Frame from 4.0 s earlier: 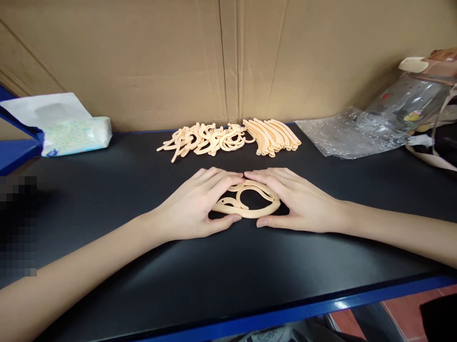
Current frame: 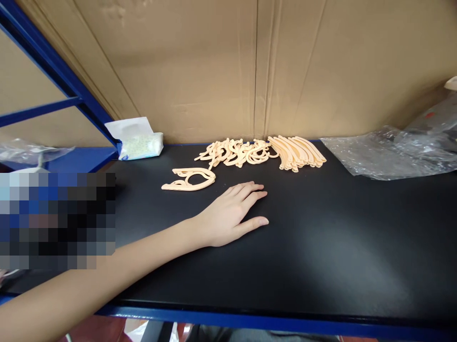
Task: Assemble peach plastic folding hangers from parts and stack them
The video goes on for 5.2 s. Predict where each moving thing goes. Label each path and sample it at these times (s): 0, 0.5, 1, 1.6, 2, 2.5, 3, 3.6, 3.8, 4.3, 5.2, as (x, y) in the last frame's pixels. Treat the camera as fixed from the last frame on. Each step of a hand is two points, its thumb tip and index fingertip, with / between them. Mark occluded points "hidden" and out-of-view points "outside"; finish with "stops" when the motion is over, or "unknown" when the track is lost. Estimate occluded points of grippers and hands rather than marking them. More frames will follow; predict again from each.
peach curved grooved hanger arm: hidden hidden hidden hidden hidden (304, 155) (291, 163) (263, 196) (261, 195) stops
left hand: (267, 222)/(268, 196) (261, 210)/(268, 197) (262, 211)/(269, 195) unknown

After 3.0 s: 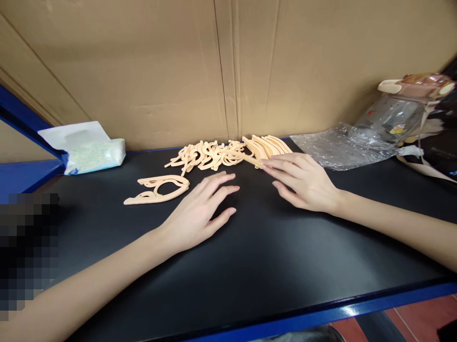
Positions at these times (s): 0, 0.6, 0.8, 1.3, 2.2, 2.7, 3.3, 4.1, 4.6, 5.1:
peach curved grooved hanger arm: (261, 164) (237, 200) (236, 200) (232, 197) (235, 197) (235, 197) (234, 198) (230, 200) stops
peach curved grooved hanger arm: hidden hidden hidden (260, 151) (256, 150) (261, 146) (256, 145) (236, 161) (232, 175) (228, 191)
left hand: (233, 209)/(241, 193) (227, 199)/(235, 194) (228, 198)/(234, 195) (228, 199)/(232, 196) (232, 199)/(235, 196) (231, 199)/(235, 196) (229, 200)/(234, 198) (202, 175)/(211, 172) (199, 172)/(210, 173) (223, 203)/(226, 183)
right hand: (276, 183)/(257, 168) (278, 222)/(254, 216) (276, 223)/(257, 215) (264, 182)/(257, 163) (263, 177)/(265, 157) (267, 175)/(261, 160) (261, 139)/(253, 138) (257, 163)/(259, 166) (249, 180)/(252, 179) (240, 192)/(239, 191)

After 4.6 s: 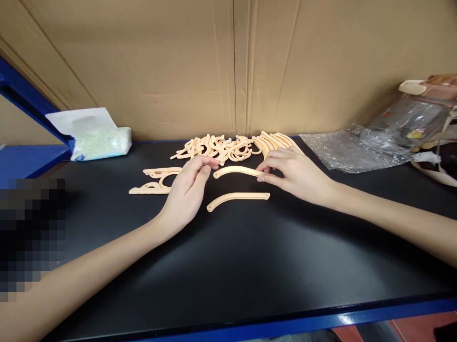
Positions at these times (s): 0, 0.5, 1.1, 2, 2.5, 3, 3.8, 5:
peach curved grooved hanger arm: (240, 170) (235, 186) (237, 188) (237, 185) (237, 185) stops
peach plastic hanger hook: hidden hidden hidden hidden hidden hidden (236, 175) (234, 197)
left hand: (208, 165)/(218, 167) (230, 198)/(233, 178) (232, 193)/(235, 180) (229, 193)/(236, 189) (228, 193)/(235, 189) (229, 193)/(236, 190) (224, 182)/(230, 179) (219, 180)/(226, 178)
right hand: (258, 177)/(260, 176) (247, 188)/(246, 187) (260, 199)/(257, 191) (259, 194)/(258, 189) (252, 162)/(252, 161) (235, 156)/(239, 158) (252, 186)/(253, 191) (248, 185)/(249, 185)

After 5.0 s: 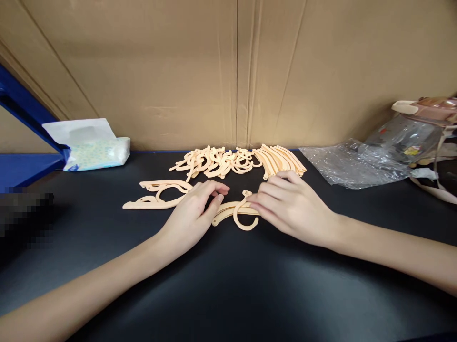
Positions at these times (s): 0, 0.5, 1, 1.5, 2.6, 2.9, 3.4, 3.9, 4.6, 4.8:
peach wavy notched hanger piece: hidden hidden hidden (261, 159) (251, 238) stops
peach wavy notched hanger piece: hidden hidden hidden hidden hidden (222, 157) (233, 187) (252, 240) (245, 243) (245, 243)
left hand: (222, 196)/(229, 194) (223, 197)/(229, 198) (223, 197)/(229, 200) (217, 188)/(221, 201) stops
right hand: (254, 203)/(253, 202) (231, 156)/(231, 156) (225, 153)/(225, 157) (249, 158)/(252, 165) (234, 163)/(237, 165) (219, 165)/(228, 166) unknown

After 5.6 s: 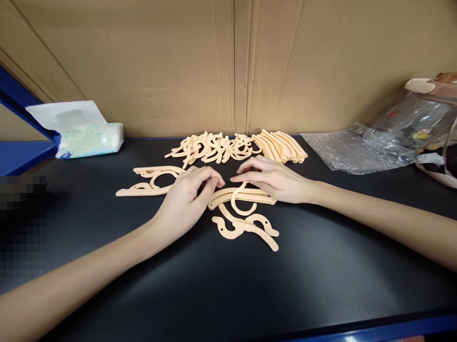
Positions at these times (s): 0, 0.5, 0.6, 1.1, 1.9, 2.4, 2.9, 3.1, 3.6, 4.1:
peach curved grooved hanger arm: (241, 198) (241, 198) (241, 198) (241, 197) (231, 190) (227, 185) (222, 190) (227, 186) (210, 211) (210, 219)
peach curved grooved hanger arm: (238, 191) (238, 191) (238, 191) (239, 189) (236, 184) (239, 179) (245, 182) stops
peach plastic hanger hook: (234, 199) (235, 191) (236, 191) (270, 199) (271, 199) (269, 197) (260, 190) (250, 186) (257, 155) (264, 152)
left hand: (219, 177)/(222, 188) (218, 178)/(222, 189) (218, 177)/(222, 189) (232, 198)/(229, 190) (216, 184)/(227, 179) (212, 181)/(222, 178) (204, 178)/(220, 167) (208, 178)/(220, 169) (209, 162)/(211, 160) (209, 154)/(215, 172)
right hand: (251, 180)/(233, 183) (249, 177)/(247, 184) (251, 175)/(250, 183) (265, 170)/(252, 181) (267, 179)/(253, 189) (269, 174)/(276, 187) (253, 182)/(250, 186) (251, 185)/(249, 188) (251, 176)/(257, 177) (252, 180)/(254, 176)

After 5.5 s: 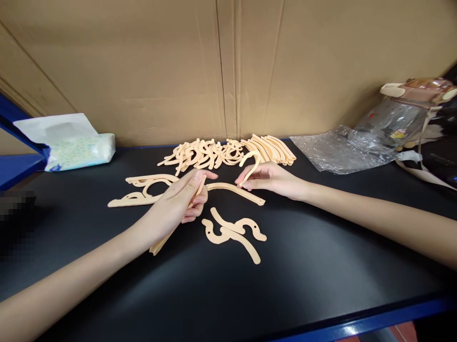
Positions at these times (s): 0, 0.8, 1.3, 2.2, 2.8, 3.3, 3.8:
peach curved grooved hanger arm: (180, 215) (200, 208) (194, 195) (212, 203) (214, 200) (210, 196) (210, 196)
peach plastic hanger hook: (255, 160) (246, 161) (246, 161) (229, 169) (231, 171) (232, 171) (238, 167)
left hand: (209, 172)/(215, 182) (221, 203)/(223, 198) (216, 191)/(221, 182) (233, 199)/(229, 207) (236, 199)/(234, 201) (235, 197)/(238, 203) (235, 198)/(237, 189)
right hand: (242, 188)/(238, 185) (241, 193)/(238, 187) (240, 194)/(238, 187) (244, 190)/(231, 165) (244, 186)/(236, 176) (242, 191)/(237, 185) (240, 190)/(241, 188)

